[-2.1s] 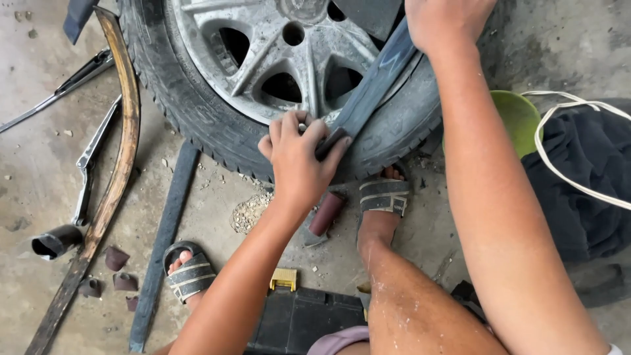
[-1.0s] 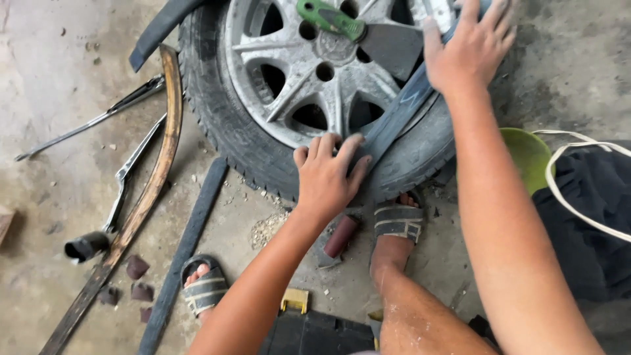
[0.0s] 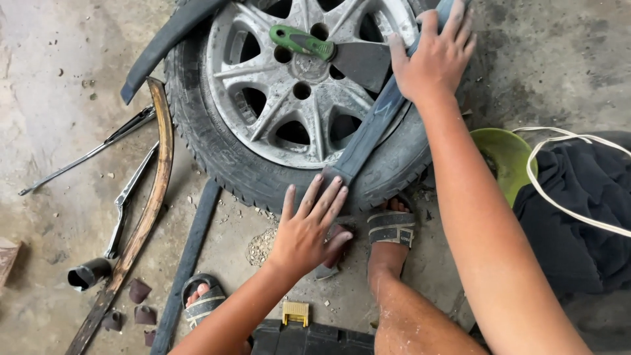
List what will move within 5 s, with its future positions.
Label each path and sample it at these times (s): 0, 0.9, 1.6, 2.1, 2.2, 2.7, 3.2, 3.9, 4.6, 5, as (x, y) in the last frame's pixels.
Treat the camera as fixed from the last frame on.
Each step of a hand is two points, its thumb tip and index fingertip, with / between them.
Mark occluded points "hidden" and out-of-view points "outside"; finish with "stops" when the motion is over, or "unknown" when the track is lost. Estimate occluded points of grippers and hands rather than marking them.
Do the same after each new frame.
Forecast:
small gray piece of sandpaper: (333, 179) (355, 122) (345, 157) (365, 126) (340, 157) (359, 143) (358, 138) (343, 182) (339, 164) (338, 156)
long blue-gray trim strip: (342, 172) (372, 128) (366, 139) (375, 126) (355, 150) (370, 137) (368, 134) (350, 167) (353, 159) (352, 157)
left hand: (353, 236)/(347, 188) (396, 190)/(370, 124) (381, 226)/(365, 158) (395, 198)/(378, 132) (372, 232)/(355, 164) (390, 220)/(377, 151) (393, 206)/(376, 143) (360, 253)/(354, 193) (365, 243)/(354, 172) (358, 231)/(347, 162)
right hand: (396, 34)/(422, 23) (393, 38)/(423, 1) (394, 100)/(409, 65) (407, 101)/(400, 71) (410, 100)/(400, 70) (411, 99)/(402, 71) (406, 99)/(402, 71) (404, 102)/(400, 73) stops

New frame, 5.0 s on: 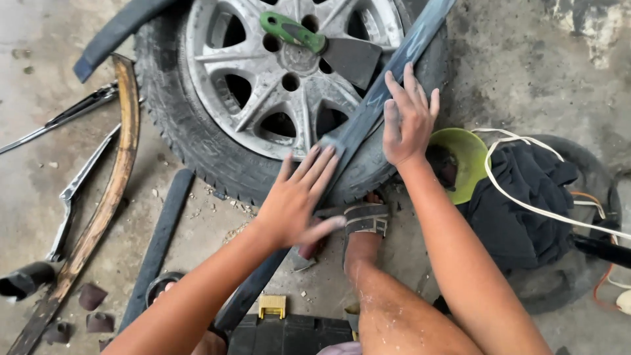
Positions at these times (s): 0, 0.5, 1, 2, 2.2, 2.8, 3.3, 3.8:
small gray piece of sandpaper: (328, 149) (343, 127) (354, 113) (360, 111) (333, 169) (326, 161) (338, 134) (343, 110)
long blue-gray trim strip: (339, 151) (349, 132) (362, 116) (367, 112) (339, 155) (336, 158) (349, 138) (363, 122)
left hand: (347, 222)/(337, 156) (365, 196)/(355, 133) (381, 181)/(368, 121) (387, 177)/(372, 119) (352, 236)/(343, 178) (360, 224)/(337, 167) (385, 184)/(350, 138) (403, 157)/(352, 109)

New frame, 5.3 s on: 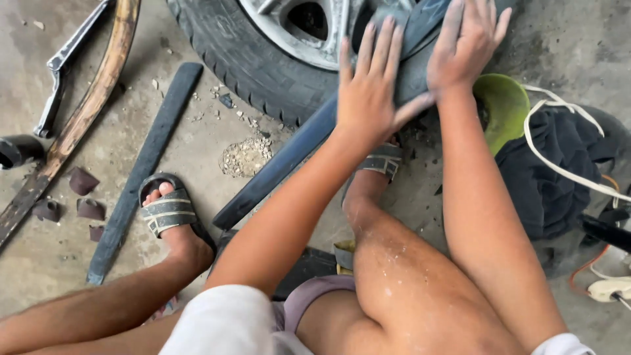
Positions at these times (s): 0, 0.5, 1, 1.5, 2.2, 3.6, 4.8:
small gray piece of sandpaper: (387, 24) (377, 34) (373, 44) (388, 57) (344, 94) (393, 32) (393, 29)
long blue-gray trim strip: (406, 41) (398, 51) (394, 56) (399, 48) (360, 86) (407, 39) (407, 41)
left hand: (436, 99)/(398, 28) (421, 108)/(390, 38) (414, 121)/(386, 51) (411, 136)/(401, 65) (362, 179)/(355, 104) (417, 124)/(406, 40) (419, 116)/(404, 35)

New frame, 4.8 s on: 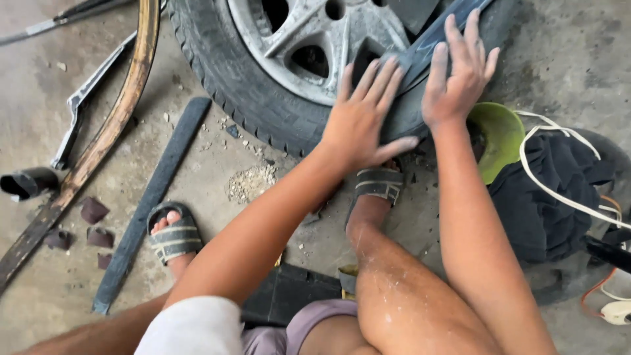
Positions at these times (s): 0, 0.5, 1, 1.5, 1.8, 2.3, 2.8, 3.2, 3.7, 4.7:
small gray piece of sandpaper: (391, 65) (379, 77) (365, 95) (362, 106) (400, 65) (380, 81) (349, 109) (365, 96) (400, 65) (374, 89)
long blue-gray trim strip: (404, 74) (397, 89) (388, 104) (387, 103) (421, 69) (401, 83) (371, 106) (377, 95) (412, 67) (387, 87)
left hand: (418, 143)/(401, 70) (405, 153)/(387, 83) (383, 172)/(371, 102) (384, 183)/(372, 114) (418, 141)/(413, 74) (397, 156)/(393, 88) (374, 189)/(366, 115) (381, 177)/(375, 103) (415, 146)/(408, 72) (389, 171)/(387, 96)
right hand: (443, 48)/(447, 17) (444, 48)/(437, 39) (442, 48)/(440, 26) (443, 50)/(442, 22) (442, 49)/(440, 25) (444, 49)/(441, 25) (443, 48)/(443, 18) (439, 50)/(444, 21) (441, 50)/(446, 19) (442, 48)/(449, 18)

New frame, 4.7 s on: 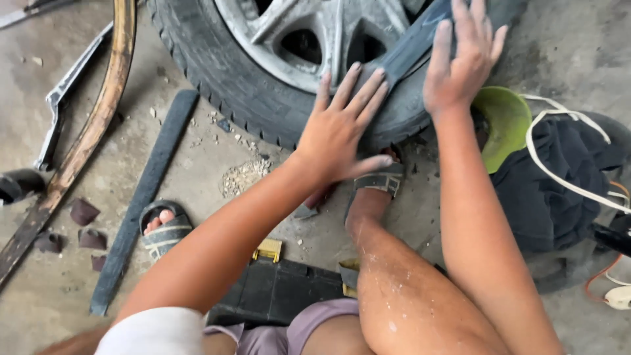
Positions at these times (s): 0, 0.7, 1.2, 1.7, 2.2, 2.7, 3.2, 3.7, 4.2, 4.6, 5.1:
small gray piece of sandpaper: (373, 76) (402, 42) (387, 66) (355, 59) (374, 92) (394, 95) (387, 118) (372, 128) (377, 91) (381, 84) (386, 77)
long blue-gray trim strip: (387, 73) (421, 38) (410, 52) (370, 92) (401, 6) (401, 6) (401, 6) (401, 6) (401, 6) (401, 6) (405, 31)
left hand: (391, 163)/(387, 83) (422, 134)/(416, 49) (397, 128)/(374, 67) (344, 71)/(347, 47) (368, 84)/(372, 82) (379, 89)/(401, 81) (375, 109)/(388, 84) (370, 125)/(385, 95) (362, 150)/(382, 100) (375, 131)/(394, 90) (403, 147)/(398, 75)
right hand: (446, 28)/outside (445, 27)/outside (446, 25)/outside (442, 29)/outside (393, 82)/(400, 68) (390, 103)/(401, 96) (399, 121)/(407, 129) (383, 130)/(388, 126) (386, 95)/(404, 85) (394, 82)/(395, 72) outside

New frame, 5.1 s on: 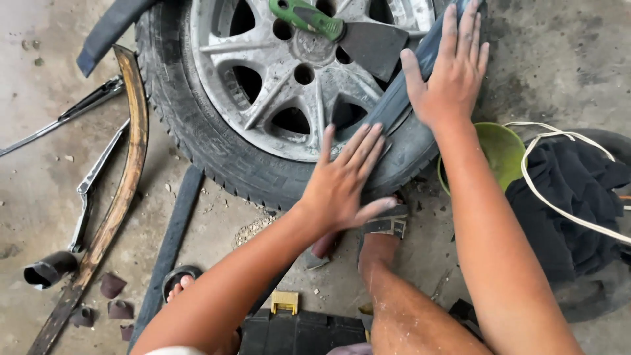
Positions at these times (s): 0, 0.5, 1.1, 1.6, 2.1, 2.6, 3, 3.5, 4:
small gray piece of sandpaper: (372, 141) (385, 126) (329, 197) (333, 198) (337, 197) (338, 188) (371, 148) stops
long blue-gray trim strip: (375, 123) (386, 111) (338, 182) (335, 181) (336, 187) (347, 186) (373, 153) (368, 152) (377, 152)
left hand: (398, 204)/(384, 137) (375, 163)/(394, 125) (327, 230)/(346, 197) (330, 233)/(342, 198) (335, 234)/(347, 199) (333, 226)/(349, 190) (360, 181)/(382, 149) (366, 183)/(387, 151) (360, 181)/(379, 145)
right hand: (406, 51)/(453, 8) outside (401, 70)/(398, 79) (372, 54)/(392, 85) (403, 26)/(420, 56) (407, 42)/(423, 5) (403, 45)/outside (398, 43)/outside (399, 48)/(424, 14)

